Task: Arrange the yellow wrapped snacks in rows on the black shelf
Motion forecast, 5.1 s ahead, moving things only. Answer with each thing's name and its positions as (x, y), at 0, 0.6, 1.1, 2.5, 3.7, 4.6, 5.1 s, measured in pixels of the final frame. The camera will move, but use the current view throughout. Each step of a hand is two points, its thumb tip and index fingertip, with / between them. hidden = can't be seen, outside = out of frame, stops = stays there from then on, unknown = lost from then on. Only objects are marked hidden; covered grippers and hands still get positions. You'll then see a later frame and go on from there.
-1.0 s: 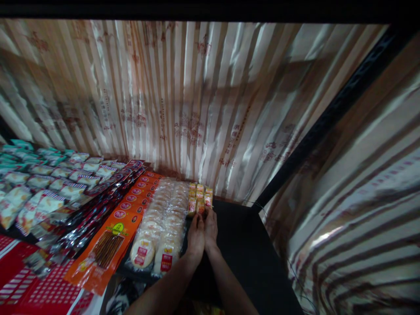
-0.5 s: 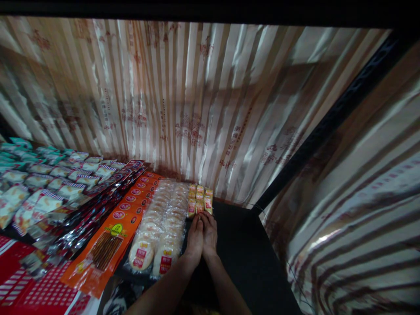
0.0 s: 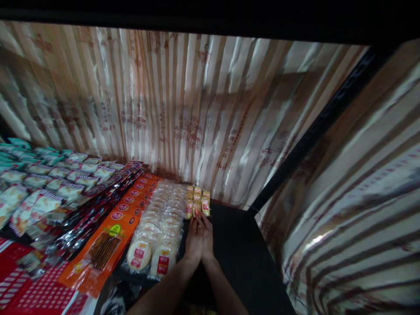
yellow wrapped snack: hidden hidden hidden outside outside (196, 232) (189, 215)
left hand: (210, 226)/(212, 214) outside/(205, 314) outside outside outside (199, 258)/(196, 244) unknown
right hand: (199, 228)/(195, 218) (199, 311)/(187, 291) outside outside outside (199, 241)/(202, 230) (191, 227)/(191, 224)

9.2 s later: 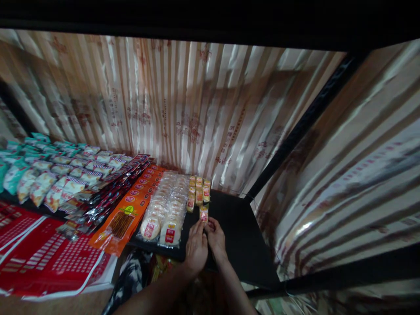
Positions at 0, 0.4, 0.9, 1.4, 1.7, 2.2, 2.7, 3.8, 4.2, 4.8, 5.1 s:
yellow wrapped snack: (203, 214) (200, 202) stops
yellow wrapped snack: hidden hidden hidden hidden hidden hidden hidden (188, 279) (210, 235) (211, 200) (207, 201)
left hand: (203, 237)/(204, 222) (202, 216)/(200, 209) (202, 214)/(203, 208) (203, 243)/(208, 236) (188, 293)/(197, 284) unknown
right hand: (206, 223)/(207, 220) (203, 211)/(203, 209) (202, 213)/(201, 204) (205, 238)/(208, 225) (193, 287)/(188, 272) (165, 274)/(161, 262) (169, 262)/(162, 263) (191, 291)/(189, 282) (212, 242)/(212, 237) (213, 203)/(213, 202) (210, 202)/(209, 201)

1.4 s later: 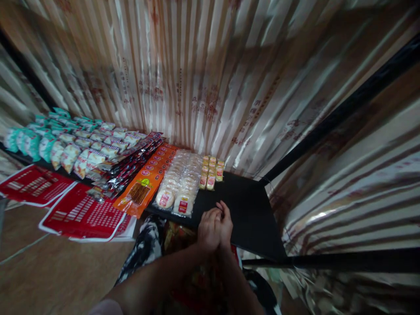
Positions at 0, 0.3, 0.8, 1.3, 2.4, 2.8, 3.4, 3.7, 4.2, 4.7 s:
yellow wrapped snack: hidden hidden hidden hidden (200, 244) (222, 211) (225, 180) (220, 180) stops
left hand: (215, 217)/(220, 212) (199, 254)/(206, 249) unknown
right hand: (216, 213)/(220, 203) (203, 251)/(198, 238) (177, 238)/(174, 229) (180, 229)/(175, 229) (201, 253)/(199, 246) (224, 217)/(223, 213) (227, 183)/(226, 183) (223, 182)/(222, 181) stops

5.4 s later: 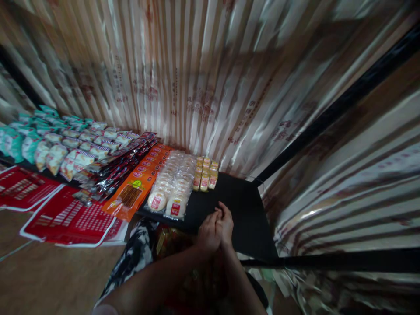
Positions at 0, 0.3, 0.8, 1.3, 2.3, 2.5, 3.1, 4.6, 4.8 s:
yellow wrapped snack: hidden hidden hidden hidden (190, 251) (195, 251) (209, 244) (215, 185) (214, 183)
left hand: (217, 222)/(220, 213) (206, 259)/(212, 245) (173, 234)/(176, 231) unknown
right hand: (219, 212)/(218, 204) (209, 242)/(205, 230) (185, 243)/(180, 235) (184, 244)/(178, 235) (201, 261)/(201, 243) (206, 263)/(205, 242) (216, 250)/(216, 239) (216, 191)/(218, 184) (215, 189)/(217, 183)

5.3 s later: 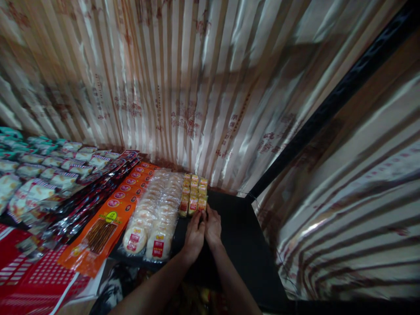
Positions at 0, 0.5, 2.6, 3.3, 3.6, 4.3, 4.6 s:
yellow wrapped snack: hidden hidden hidden outside (179, 310) (209, 250) (209, 227)
left hand: (202, 223)/(203, 213) (203, 222)/(203, 211) (161, 283)/(168, 274) outside/(174, 309) (173, 314)/(179, 298) (198, 268)/(199, 250) (201, 256)/(201, 232)
right hand: (204, 211)/(203, 204) (205, 212)/(204, 205) (173, 280)/(165, 279) outside (198, 308)/(201, 284) (212, 258)/(213, 243) (213, 230)/(215, 221)

